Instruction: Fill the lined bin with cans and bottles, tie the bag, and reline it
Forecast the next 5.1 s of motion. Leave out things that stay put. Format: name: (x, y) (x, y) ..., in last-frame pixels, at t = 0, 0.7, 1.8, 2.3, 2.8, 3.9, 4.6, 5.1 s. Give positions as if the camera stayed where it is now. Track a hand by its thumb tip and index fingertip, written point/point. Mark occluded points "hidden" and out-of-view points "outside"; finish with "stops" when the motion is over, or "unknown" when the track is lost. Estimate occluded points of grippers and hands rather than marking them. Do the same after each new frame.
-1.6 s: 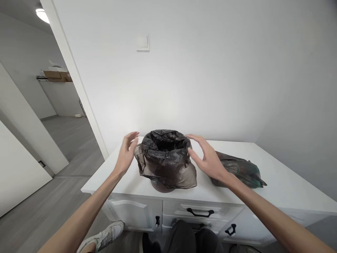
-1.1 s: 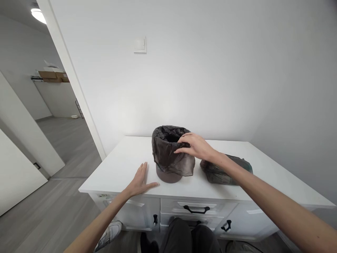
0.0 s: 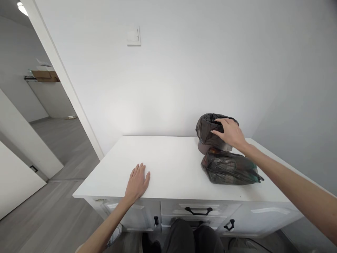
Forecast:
dark translucent trash bag: (231, 169) (231, 169) (231, 169) (204, 167) (197, 168) (225, 173) (258, 204) (230, 201)
left hand: (149, 174)/(146, 167) (150, 174)/(147, 167) (149, 174)/(147, 167) (150, 173)/(148, 166) (149, 174)/(147, 168) (206, 171)/(207, 163) (208, 161)/(209, 158) (183, 156)/(186, 152)
right hand: (212, 131)/(215, 123) (189, 176)/(187, 168) unknown

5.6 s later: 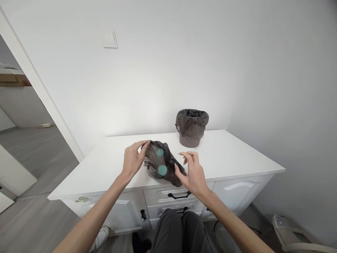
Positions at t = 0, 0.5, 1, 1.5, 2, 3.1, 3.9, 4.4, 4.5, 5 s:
dark translucent trash bag: (162, 162) (163, 175) (167, 164) (166, 169) (162, 166) (165, 171) (166, 173) (167, 174) stops
left hand: (149, 143)/(151, 143) (165, 159)/(174, 147) (154, 140)/(157, 145) (152, 146)/(152, 141) (141, 168)/(143, 157) (152, 191)/(152, 185) (142, 184)/(139, 175) (163, 187)/(168, 182) (158, 186)/(161, 180) (150, 184)/(164, 180)
right hand: (178, 165)/(179, 154) (171, 166)/(165, 159) (193, 175)/(190, 166) (172, 180)/(164, 166) (161, 176)/(154, 165) (179, 186)/(176, 182) (177, 176)/(180, 173) (187, 164)/(188, 163) (190, 159)/(191, 159) (192, 158)/(194, 159)

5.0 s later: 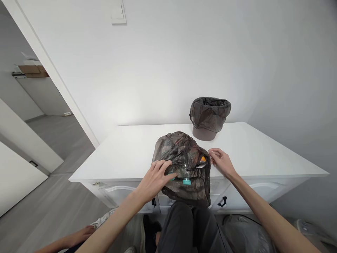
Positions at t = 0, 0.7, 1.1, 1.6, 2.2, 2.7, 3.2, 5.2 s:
dark translucent trash bag: (182, 166) (181, 170) (181, 172) (183, 171) (182, 174) (181, 173) (181, 173) (180, 170)
clear bottle with teal cap: (168, 157) (126, 117) (127, 132) (133, 129) stops
clear bottle with teal cap: (185, 166) (185, 166) (185, 166) (185, 166) (146, 149) (118, 136) (124, 131) (124, 131)
left hand: (162, 175)/(177, 172) (112, 108)/(107, 100) (125, 121)/(122, 118) (178, 173)/(192, 170) unknown

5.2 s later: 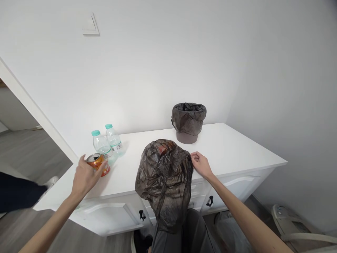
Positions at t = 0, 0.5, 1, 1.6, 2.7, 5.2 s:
dark translucent trash bag: (165, 180) (165, 177) (169, 169) (171, 169) (170, 175) (201, 185)
orange soda can: (162, 150) (162, 150) (161, 161) (160, 180) (121, 168) (111, 158)
right hand: (190, 157)/(190, 157) (189, 158)/(191, 156) (192, 158)/(193, 157) (197, 153)/(199, 154) (194, 158)/(197, 157) (214, 135)/(215, 137)

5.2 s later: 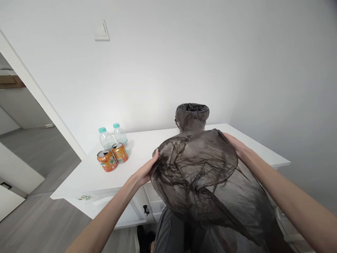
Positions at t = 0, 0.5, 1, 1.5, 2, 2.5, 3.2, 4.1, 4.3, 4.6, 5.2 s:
dark translucent trash bag: (203, 179) (183, 172) (170, 171) (168, 173) (166, 170) (165, 170) (159, 160) (154, 169) (156, 171) (165, 167) (168, 167)
left hand: (160, 152)/(170, 159) (149, 162)/(150, 164) (144, 166)/(144, 169) (142, 169)/(142, 161) (145, 176)/(147, 162) (127, 187)/(142, 179) (141, 172)/(143, 158) (122, 190)/(135, 178) (138, 185)/(141, 173) (163, 179)/(167, 163) (159, 175)/(160, 162)
right hand: (216, 133)/(217, 136) (185, 169)/(185, 162) (187, 169)/(184, 163) (185, 160)/(179, 149) (174, 168)/(174, 157) (192, 188)/(176, 173) (163, 155)/(159, 143) (151, 202)/(147, 171) (151, 180)/(147, 169) (169, 157)/(173, 144) (179, 173)/(173, 170)

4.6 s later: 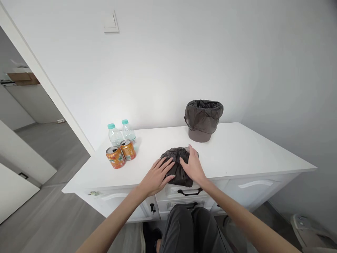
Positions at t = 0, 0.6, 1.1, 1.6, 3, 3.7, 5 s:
dark translucent trash bag: (178, 166) (181, 166) (182, 163) (181, 163) (214, 149) stops
left hand: (173, 178)/(177, 162) (169, 174)/(170, 160) (182, 168)/(183, 159) (174, 168)/(177, 158) (160, 163)/(159, 155) (159, 162)/(159, 154) (157, 163)/(158, 155)
right hand: (180, 155)/(184, 141) (191, 173)/(183, 169) (190, 158)/(184, 150) (186, 159)/(183, 150) (195, 162)/(192, 150) (193, 162)/(191, 151) (206, 114)/(203, 105)

